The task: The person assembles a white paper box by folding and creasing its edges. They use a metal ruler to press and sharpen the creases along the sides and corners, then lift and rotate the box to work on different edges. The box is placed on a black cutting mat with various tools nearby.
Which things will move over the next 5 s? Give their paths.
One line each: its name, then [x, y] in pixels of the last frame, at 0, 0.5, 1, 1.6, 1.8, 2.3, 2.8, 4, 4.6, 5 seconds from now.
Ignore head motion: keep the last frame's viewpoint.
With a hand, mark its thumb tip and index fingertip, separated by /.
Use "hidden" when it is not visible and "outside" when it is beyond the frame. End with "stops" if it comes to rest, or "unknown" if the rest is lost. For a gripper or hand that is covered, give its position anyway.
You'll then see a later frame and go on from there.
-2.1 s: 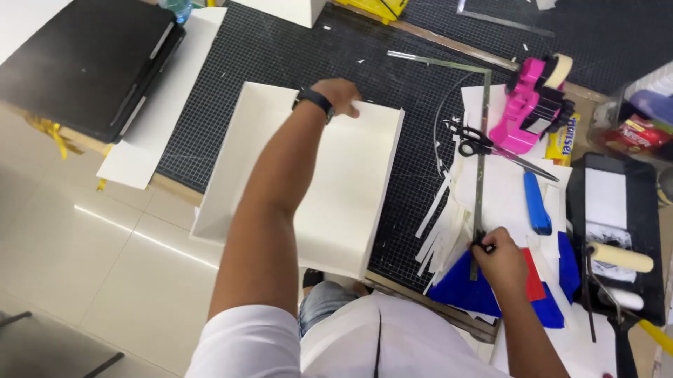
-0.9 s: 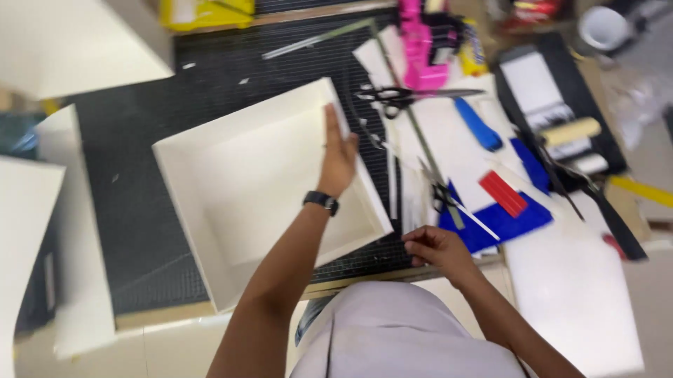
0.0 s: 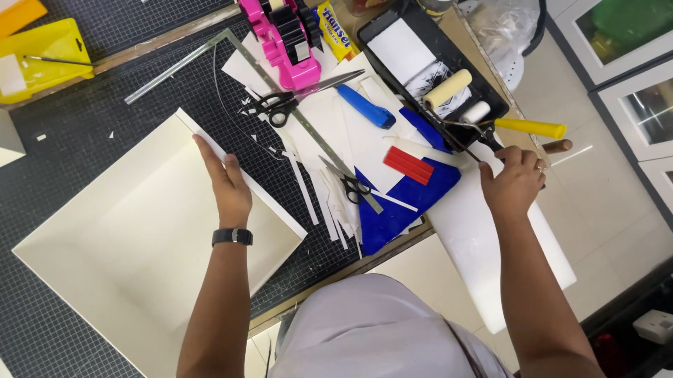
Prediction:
white paper box: [158, 247] [158, 245] [156, 245] [156, 248] [155, 246] [152, 251] [170, 246] [190, 237] [182, 238] [171, 238]
long dark-handled brush: [457, 142] [457, 142] [459, 144] [441, 72] [426, 66] [439, 84] [440, 76] [235, 127] [311, 192] [374, 198]
left hand: [225, 155]/[192, 137] [223, 155]/[191, 136] [223, 158]/[191, 139] [219, 159]/[188, 139] [218, 158]/[186, 139] [218, 160]/[185, 142] [143, 149]/[113, 100] [168, 133]/[175, 90] [168, 131]/[170, 88] [161, 129]/[167, 87]
right hand: [487, 166]/[501, 158] [482, 175]/[489, 161] [470, 167]/[489, 149] [441, 62]/[437, 72] [418, 58]/[418, 68] [432, 75]/[431, 84] [428, 66]/[428, 74] [189, 128]/[192, 136] [280, 190]/[279, 195] [340, 202]/[339, 211]

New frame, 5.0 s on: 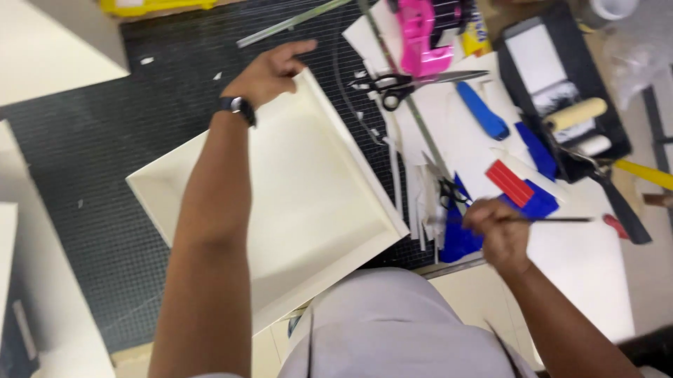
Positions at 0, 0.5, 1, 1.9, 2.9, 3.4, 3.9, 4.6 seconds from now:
white paper box: [273, 202] [268, 205] [264, 210] [271, 211] [271, 215] [266, 216] [264, 215] [259, 216]
long dark-handled brush: [520, 219] [565, 91] [601, 105] [599, 97] [416, 189] [484, 239] [485, 187] [463, 180]
left hand: [293, 87]/[312, 44] [292, 95]/[309, 53] [279, 94]/[292, 49] [267, 98]/[279, 54] [270, 102]/[281, 58] [265, 105]/[277, 60] [272, 97]/[278, 60] [258, 83]/[274, 62]
right hand: [477, 214]/[474, 223] [557, 83]/[556, 88] [593, 92]/[586, 101] [609, 77]/[594, 90] [382, 182]/[385, 191] [452, 225]/[445, 233] [466, 177]/[454, 193] [450, 171]/[439, 186]

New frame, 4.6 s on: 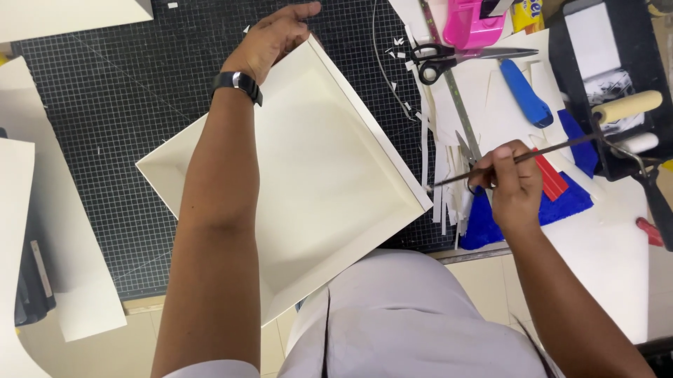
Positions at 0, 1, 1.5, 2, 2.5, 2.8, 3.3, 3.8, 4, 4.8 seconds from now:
long dark-handled brush: [515, 160] [488, 186] [503, 180] [501, 175] [494, 172] [508, 170] [464, 159] [495, 155] [467, 162] [431, 138]
right hand: [501, 148]/[485, 164] [457, 182]/[448, 178] [470, 175]/[458, 173] [467, 179]/[460, 195] [459, 171]/[453, 183] [478, 169]/[469, 190] [436, 155]/[425, 149] [452, 155]/[442, 163] [435, 161]/[432, 170] [401, 137]/[394, 135]

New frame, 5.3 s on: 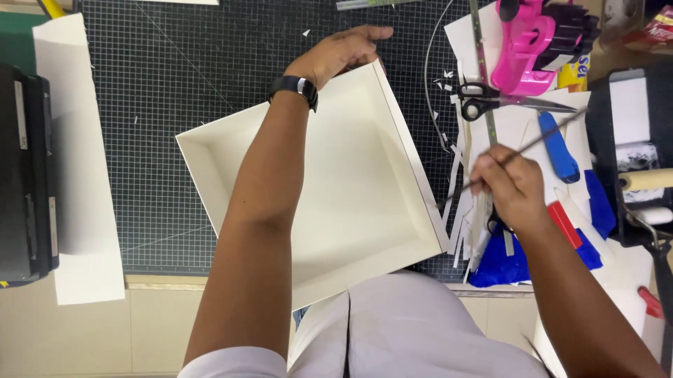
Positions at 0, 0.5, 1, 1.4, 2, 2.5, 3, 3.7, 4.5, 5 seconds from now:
long dark-handled brush: [511, 158] [509, 127] [468, 149] [485, 148] [476, 82] [454, 109] [492, 67] [443, 88] [473, 28] [433, 64]
right hand: [484, 158]/[472, 179] [481, 119]/[468, 123] [440, 142]/[431, 142] [451, 147]/[444, 163] [447, 76]/[441, 87] [424, 101]/[418, 107] [468, 60]/[458, 77] [416, 77]/[409, 85] [447, 19]/[432, 41] [403, 55]/[401, 68]

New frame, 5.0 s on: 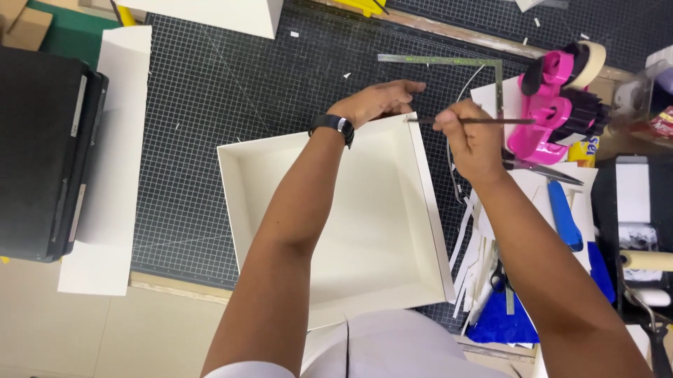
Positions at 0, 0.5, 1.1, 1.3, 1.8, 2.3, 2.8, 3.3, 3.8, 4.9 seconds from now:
white paper box: [336, 223] [337, 221] [335, 221] [334, 221] [334, 219] [337, 219] [334, 216] [367, 233] [351, 213] [313, 206]
long dark-handled brush: [470, 121] [495, 78] [480, 59] [483, 63] [488, 94] [515, 126] [551, 200] outside [635, 320] [635, 320]
white bone folder: [587, 295] [587, 295] [587, 295] [587, 295] [587, 295] [587, 295] [587, 295] [587, 295] [585, 282] [440, 134]
left hand: [407, 97]/[422, 87] [409, 96]/[425, 84] [406, 93]/[419, 83] [406, 94]/[417, 81] [407, 94]/[418, 81] [411, 95]/[424, 81] [420, 93]/[429, 77] [393, 328]/[422, 266] [324, 314]/[329, 238] [417, 217]/[372, 161]
right hand: [445, 110]/[440, 119] [467, 73]/[455, 94] [457, 53]/[452, 79] [463, 54]/[456, 80] [465, 85]/[460, 107] [491, 113]/[484, 131] [573, 193]/[572, 190] [663, 279]/[659, 282] [602, 312]/[602, 302] [454, 139]/[444, 123]

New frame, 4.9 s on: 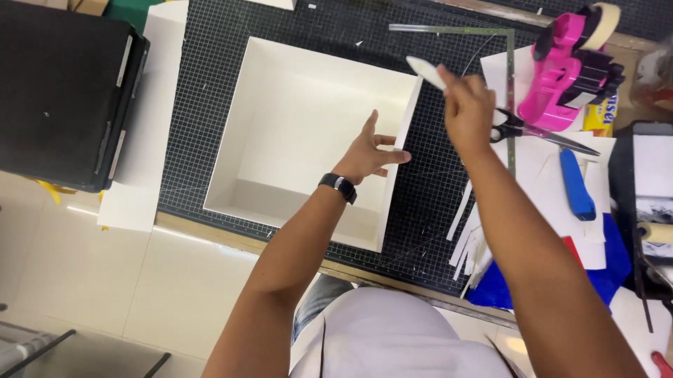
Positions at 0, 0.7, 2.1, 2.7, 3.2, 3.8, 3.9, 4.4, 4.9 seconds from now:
white paper box: [312, 144] [318, 141] [315, 135] [361, 110] [362, 114] [357, 116] [356, 116] [360, 127] [356, 141]
white bone folder: [433, 77] [405, 212] [470, 91] [495, 202] stops
left hand: [409, 155]/[372, 111] [411, 149]/[381, 106] [403, 170]/[400, 119] [385, 189]/[399, 181] [406, 195]/[401, 194] [405, 194]/[403, 188] [404, 193]/[402, 188] [398, 191]/[392, 196] [376, 190]/[377, 185]
right hand: [452, 89]/[439, 68] [419, 217]/[413, 203] [476, 108]/[479, 98] [438, 151]/[449, 132] [434, 156]/[447, 135] [428, 200]/[413, 195] [428, 196]/[414, 193] [433, 199]/[419, 197] [391, 188]/[389, 196]

